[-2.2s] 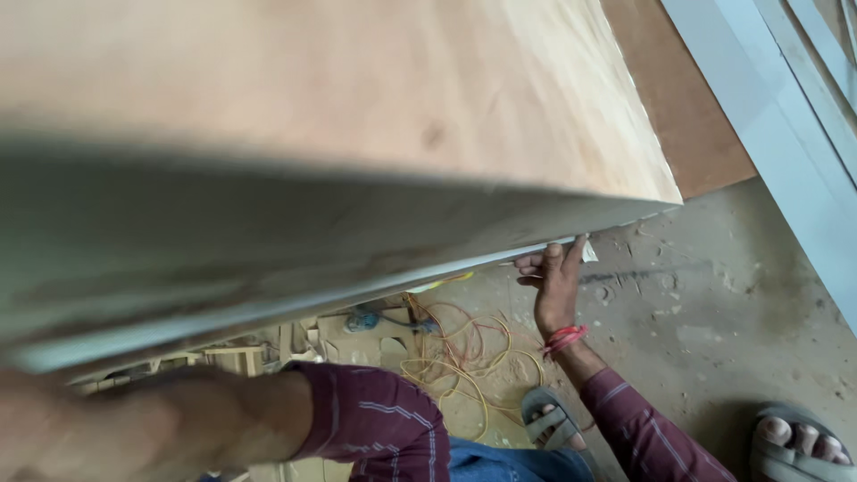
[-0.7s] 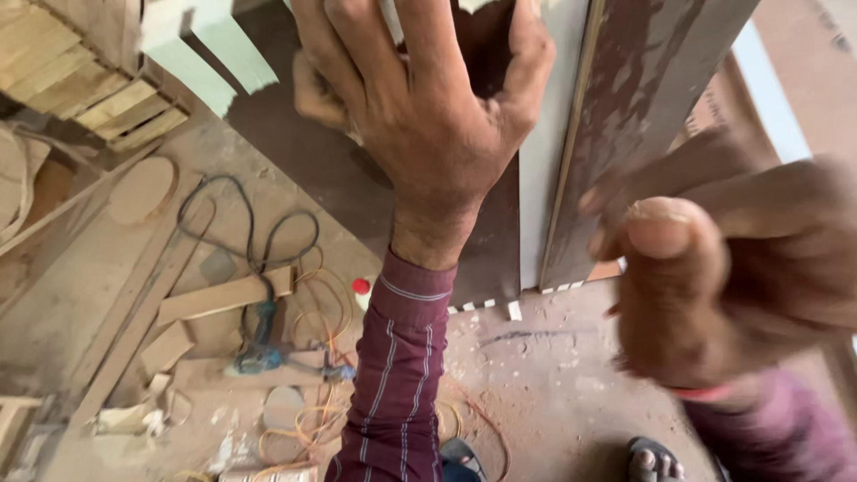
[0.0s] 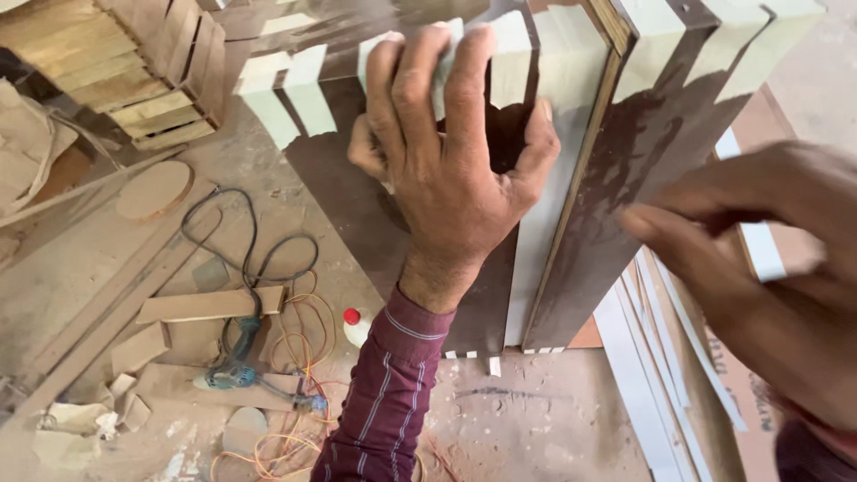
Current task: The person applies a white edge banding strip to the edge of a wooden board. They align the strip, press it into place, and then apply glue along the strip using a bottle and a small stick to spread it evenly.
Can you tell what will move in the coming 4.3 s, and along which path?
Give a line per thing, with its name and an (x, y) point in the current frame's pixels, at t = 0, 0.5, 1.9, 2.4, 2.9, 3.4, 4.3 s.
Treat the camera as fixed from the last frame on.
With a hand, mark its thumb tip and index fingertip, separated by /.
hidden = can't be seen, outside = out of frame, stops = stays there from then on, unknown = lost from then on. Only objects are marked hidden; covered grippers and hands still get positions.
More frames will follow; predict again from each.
long edge banding strip: (569, 187) (582, 163) (561, 213) (777, 327) (780, 387) (718, 420) (699, 451)
left hand: (539, 102)/(476, 35) (556, 121)/(479, 41) (479, 162)/(470, 114) (715, 366)/(723, 237) (661, 398)/(670, 405) outside (461, 455)/(458, 448)
right hand: (647, 212)/(642, 210) (527, 208)/(541, 195) (597, 207)/(597, 205) unknown

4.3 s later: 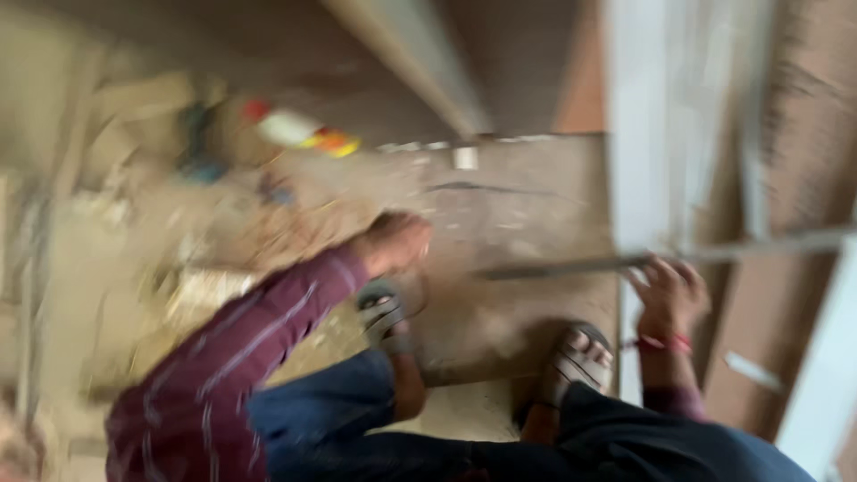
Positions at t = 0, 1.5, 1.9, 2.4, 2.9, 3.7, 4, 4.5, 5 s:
long edge banding strip: (683, 257) hidden hidden hidden (637, 234) (637, 234) (637, 234) (655, 226) (643, 216)
white glue bottle with yellow label: (301, 131) (446, 230) (462, 229) (472, 235) (567, 274) (602, 287) (601, 292) (641, 294) (682, 308)
red bottle cap: (254, 110) (419, 213) (444, 208) (457, 196) (445, 224) (480, 217) stops
left hand: (418, 250)/(418, 243) (446, 235)/(465, 214) (454, 187)/(481, 204) (468, 177)/(479, 187) (469, 238)/(463, 223) (492, 235)/(481, 202) (517, 298)/(516, 270) (528, 293)/(531, 278) (533, 288)/(545, 282)
right hand: (671, 258)/(681, 250) (454, 208)/(469, 171) (478, 217)/(495, 174) (474, 231)/(496, 176) (582, 306)/(622, 260) (591, 337)/(642, 300) (592, 344)/(642, 301) (632, 349)/(694, 315) (677, 366)/(741, 327)

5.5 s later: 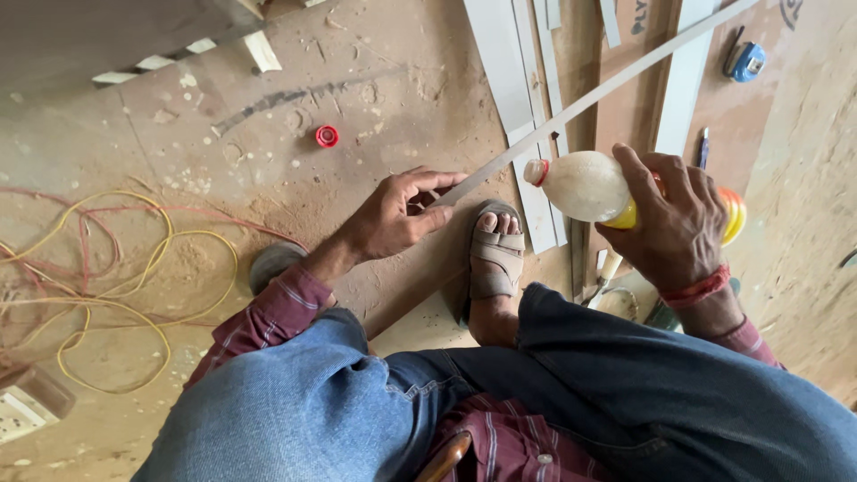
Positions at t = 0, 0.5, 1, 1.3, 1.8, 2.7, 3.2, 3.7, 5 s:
long edge banding strip: (592, 98) (551, 137) (532, 147) (529, 148) (524, 147) (520, 154) (521, 153) (542, 138) (765, 82)
white glue bottle with yellow label: (623, 194) (617, 206) (616, 210) (624, 206) (626, 205) (620, 213) (627, 202) (645, 189) (643, 146)
left hand: (449, 214)/(465, 180) (454, 240)/(474, 187) (458, 249)/(479, 201) (456, 248)/(479, 201) (458, 246)/(479, 203) (462, 249)/(481, 208) (457, 243)/(476, 203) (452, 240)/(470, 195) (432, 231)/(443, 191)
right hand: (596, 218)/(619, 150) (584, 232)/(594, 162) (583, 241)/(588, 166) (603, 226)/(596, 163) (607, 219)/(603, 164) (601, 222)/(588, 168) (605, 219)/(606, 163) (612, 208)/(635, 146) (615, 173)/(668, 121)

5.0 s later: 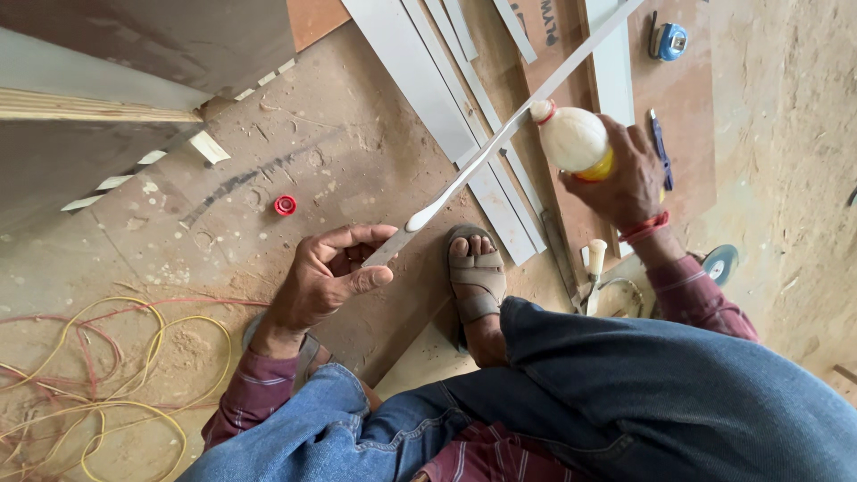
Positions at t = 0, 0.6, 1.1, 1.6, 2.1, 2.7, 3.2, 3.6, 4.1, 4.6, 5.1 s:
long edge banding strip: (516, 123) (509, 129) (503, 119) (496, 119) (511, 78) (524, 9) (516, 83) (538, 116) (539, 118) (547, 112) (527, 89)
white glue bottle with yellow label: (583, 145) (520, 214) (465, 230) (451, 221) stops
red bottle cap: (284, 205) (284, 205) (284, 205) hidden hidden hidden (548, 206) (502, 250) (491, 253) (487, 250) (489, 246)
left hand: (386, 275)/(393, 234) (388, 268)/(393, 228) (371, 252)/(371, 211) (366, 244)/(362, 200) (363, 203)/(360, 155) (331, 158)/(327, 113) (353, 199)/(343, 154) (380, 235)/(371, 180) (386, 235)/(376, 182) (380, 234)/(372, 183) (333, 223)/(323, 177)
right hand: (564, 175)/(597, 117) (505, 249)/(521, 186) (456, 259)/(457, 198) (473, 230)/(459, 180) (372, 182)/(355, 164) (350, 197)/(324, 183) (544, 222)/(538, 199) (503, 268)/(501, 241) (499, 269)/(483, 256) (481, 272)/(489, 248) (519, 251)/(528, 239)

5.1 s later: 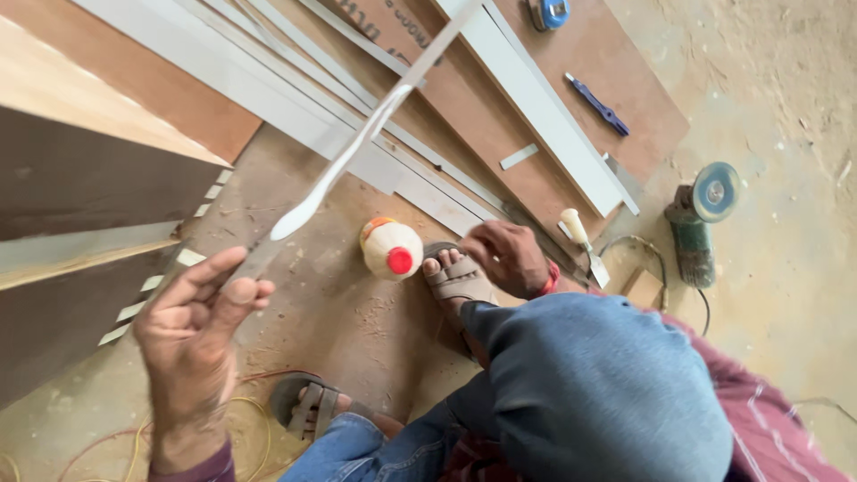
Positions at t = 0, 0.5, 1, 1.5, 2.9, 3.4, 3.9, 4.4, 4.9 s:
long edge banding strip: (375, 123) (350, 122) (354, 138) (378, 127) (381, 83) (386, 81) (382, 79) (387, 83) (391, 87)
small flat laminate offcut: (518, 157) (518, 157) (518, 157) (515, 157) (332, 164) (337, 148) (337, 157) (337, 168) (340, 178)
left hand: (247, 288)/(237, 255) (195, 292)/(187, 278) (220, 308)/(209, 280) (257, 297)/(248, 266) (226, 245)/(230, 215) (221, 250)/(223, 219) (204, 248)/(212, 221) (217, 253)/(221, 224) (221, 262)/(223, 233)
right hand: (464, 252)/(470, 238) (612, 198)/(615, 188) (526, 162)/(518, 146) (525, 161)/(524, 148) (372, 181)/(356, 168) (365, 169)/(359, 158) (384, 200)/(379, 187) (366, 190)/(355, 182) (376, 180)/(375, 166)

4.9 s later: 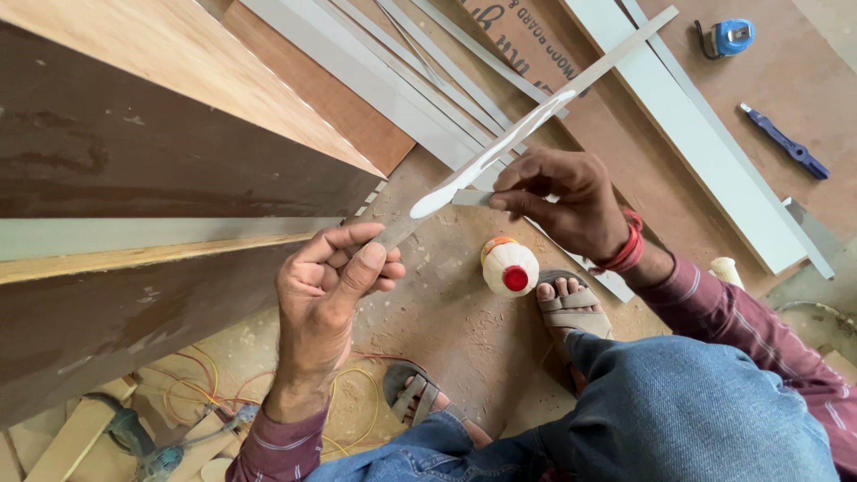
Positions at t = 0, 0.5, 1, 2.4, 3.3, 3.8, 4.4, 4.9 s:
long edge banding strip: (529, 125) (535, 130) (532, 133) (525, 132) (493, 105) (517, 98) (522, 86) (527, 80)
small flat laminate offcut: (473, 198) (483, 189) (527, 154) (572, 155) (568, 126) (558, 74) (497, 146) (572, 56)
left hand: (375, 252)/(379, 231) (393, 259)/(394, 242) (389, 264)/(389, 245) (368, 259)/(371, 245) (386, 236)/(385, 223) (425, 235)/(426, 216) (424, 233)/(424, 212) (418, 242)/(418, 223)
right hand: (503, 203)/(504, 190) (509, 198)/(510, 193) (548, 165)/(547, 160) (596, 174)/(587, 160) (594, 143)/(580, 137) (573, 91)/(570, 86) (526, 155)/(518, 144) (578, 71)/(574, 64)

